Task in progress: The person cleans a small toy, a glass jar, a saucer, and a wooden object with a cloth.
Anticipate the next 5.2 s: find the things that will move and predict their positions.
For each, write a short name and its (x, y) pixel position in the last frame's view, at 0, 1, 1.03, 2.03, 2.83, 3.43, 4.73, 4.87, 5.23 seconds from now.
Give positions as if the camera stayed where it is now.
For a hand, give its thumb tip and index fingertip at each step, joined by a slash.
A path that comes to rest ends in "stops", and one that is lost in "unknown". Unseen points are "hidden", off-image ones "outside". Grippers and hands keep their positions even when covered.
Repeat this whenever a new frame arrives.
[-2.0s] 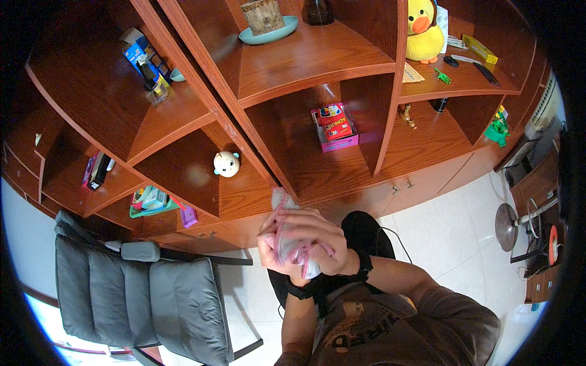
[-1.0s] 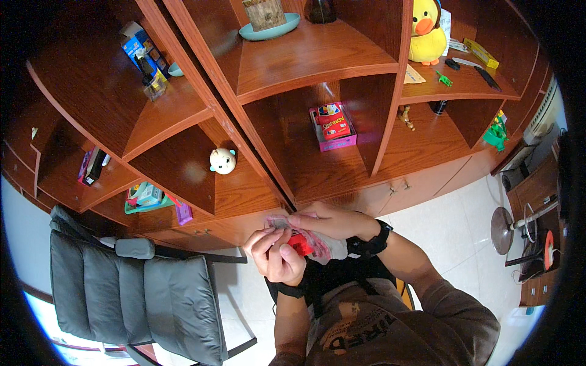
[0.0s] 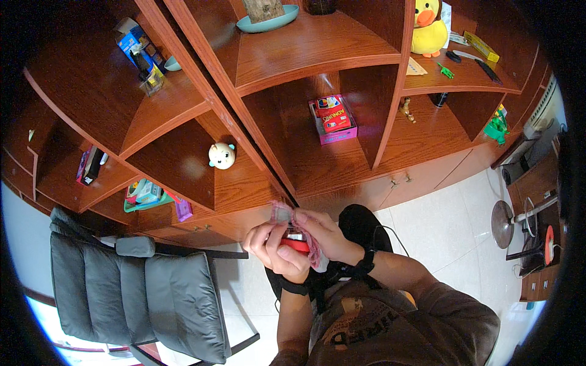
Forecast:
grey cloth with pink trim: (307, 238) (309, 243) (308, 244) (323, 225) (363, 203) (404, 194) (323, 54) (305, 26) (321, 19)
small red toy: (295, 242) (297, 240) (298, 241) (274, 222) (170, 271) (167, 310) hidden hidden hidden
brown glass jar with reed stick: (320, 5) (320, 5) (320, 5) (320, 5) (320, 5) (320, 5) (320, 5) (320, 5) outside
left hand: (283, 243)/(282, 224) (281, 237)/(286, 222) (284, 239)/(287, 223) (244, 220)/(259, 209) (158, 285)/(161, 267) (161, 312)/(162, 314) (299, 69)/(293, 52) (298, 64)/(289, 56) (303, 63)/(295, 53)
right hand: (297, 217)/(285, 223) (300, 219)/(281, 215) (299, 218)/(281, 216) (334, 186)/(316, 214) (378, 166)/(349, 174) (412, 166)/(401, 159) (292, 11)/outside outside outside

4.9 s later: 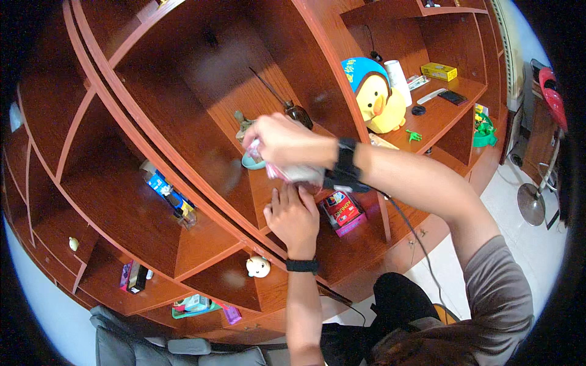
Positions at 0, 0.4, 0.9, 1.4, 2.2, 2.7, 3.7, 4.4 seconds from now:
grey cloth with pink trim: (295, 172) (306, 137) (301, 132) (308, 137) (360, 215) (309, 248) (324, 196) (316, 197)
brown glass jar with reed stick: (299, 117) (293, 109) (292, 111) (291, 119) (324, 249) (293, 258) (212, 353) (274, 292)
left hand: (300, 193)/(291, 187) (303, 192)/(295, 184) (305, 192)/(298, 187) (305, 193)/(292, 185) (346, 254)/(302, 229) (315, 260)/(266, 244) (217, 342)/(205, 356) (288, 285)/(271, 286)
right hand: (257, 142)/(246, 130) (291, 116)/(304, 88) (285, 111)/(298, 108) (287, 120)/(296, 114) (328, 180)/(316, 182) (303, 243)/(278, 217) (322, 185)/(308, 172) (317, 190)/(304, 178)

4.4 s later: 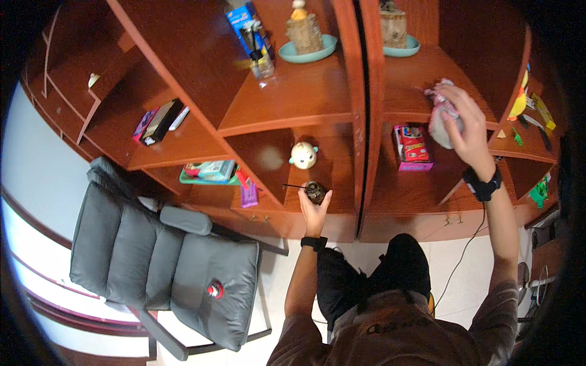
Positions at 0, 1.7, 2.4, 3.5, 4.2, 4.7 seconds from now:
grey cloth with pink trim: (443, 119) (409, 79) (455, 120) (455, 140) (490, 183) (495, 245)
brown glass jar with reed stick: (315, 192) (334, 187) stops
teal saucer: (399, 47) (393, 43) (433, 77) (459, 91) (492, 130) (496, 205)
wooden stump ornament: hidden (388, 26) (422, 53) (416, 61) (424, 33) (408, 63)
left hand: (330, 192)/(311, 184) (328, 233)/(325, 226) (370, 212)/(373, 206) (435, 67)/(390, 44) (436, 29)/(397, 13) (426, 68)/(383, 46)
right hand: (448, 113)/(443, 92) (399, 66)/(404, 62) (441, 105)/(442, 90) (451, 129)/(459, 110) (488, 171)/(496, 154) (492, 242)/(501, 223)

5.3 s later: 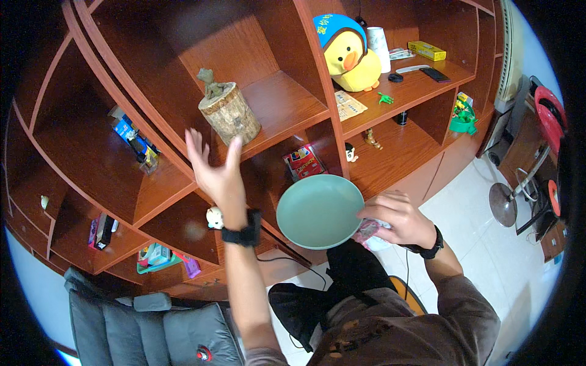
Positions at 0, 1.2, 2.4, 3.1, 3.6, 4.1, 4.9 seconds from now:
grey cloth with pink trim: (371, 233) (270, 248) (282, 256) (299, 263) (308, 254) (319, 224) (274, 233)
teal saucer: (320, 211) (259, 248) (269, 258) (280, 259) (282, 255) (251, 257) (261, 256)
left hand: (237, 140)/(194, 135) (263, 275)/(253, 263) (259, 274)/(249, 266) (270, 279)/(262, 270) (249, 277)/(265, 261) (245, 287)/(243, 274) (272, 286)/(266, 274)
right hand: (368, 232)/(364, 215) (272, 269)/(255, 257) (298, 260)/(276, 248) (300, 250)/(294, 248) (305, 254)/(290, 247) (327, 221)/(316, 199) (292, 247)/(279, 233)

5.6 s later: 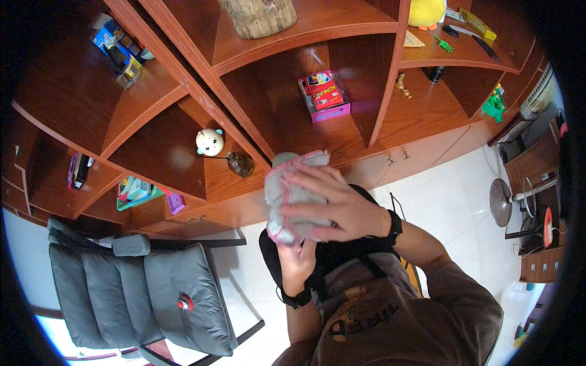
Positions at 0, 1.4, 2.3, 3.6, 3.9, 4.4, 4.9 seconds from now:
grey cloth with pink trim: (291, 194) (311, 187) (302, 178) (353, 160) (346, 182) (332, 157) (301, 208)
teal saucer: (285, 178) (339, 189) (291, 152) (312, 206) (310, 203) (321, 205) (270, 217)
left hand: (310, 232)/(307, 222) (338, 236)/(336, 226) (299, 227)/(286, 215) (256, 224)/(268, 202) (289, 224)/(292, 196) (303, 211)/(297, 194) (286, 224)/(282, 205)
right hand: (310, 233)/(286, 214) (342, 153)/(325, 147) (297, 234)/(279, 228) (339, 179)/(330, 174) (321, 238)/(312, 215) (355, 155)/(330, 143) (307, 225)/(292, 203)

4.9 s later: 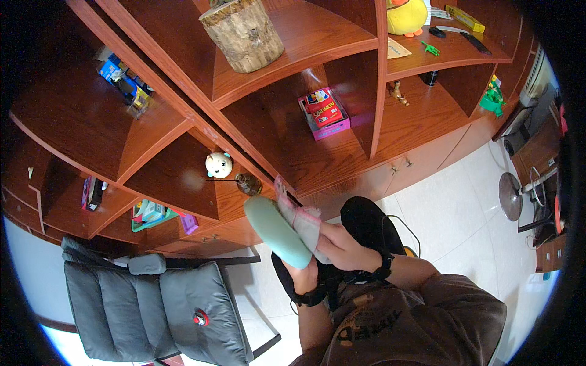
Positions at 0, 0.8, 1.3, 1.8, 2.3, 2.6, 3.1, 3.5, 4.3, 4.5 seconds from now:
grey cloth with pink trim: (304, 222) (342, 198) (294, 228) (324, 213) (323, 203) (311, 214) (343, 187) (311, 206) (314, 193) (326, 218)
teal saucer: (277, 232) (281, 215) (310, 245) (299, 226) (303, 231) (303, 229) (288, 208) (324, 213) (323, 207) (315, 200)
left hand: (292, 238)/(288, 221) (266, 231)/(261, 223) (295, 232)/(288, 225) (283, 241)/(273, 230) (307, 231)/(293, 216) (306, 233)/(303, 223) (279, 228)/(278, 223) (308, 225)/(301, 212) (301, 212)/(301, 204) (289, 214)/(296, 206)
right hand: (311, 238)/(295, 218) (359, 192)/(345, 169) (303, 233)/(282, 227) (330, 203)/(319, 186) (321, 215)/(310, 212) (323, 217)/(307, 213) (350, 182)/(350, 164) (314, 210)/(308, 191) (320, 204)/(306, 189) (327, 233)/(308, 227)

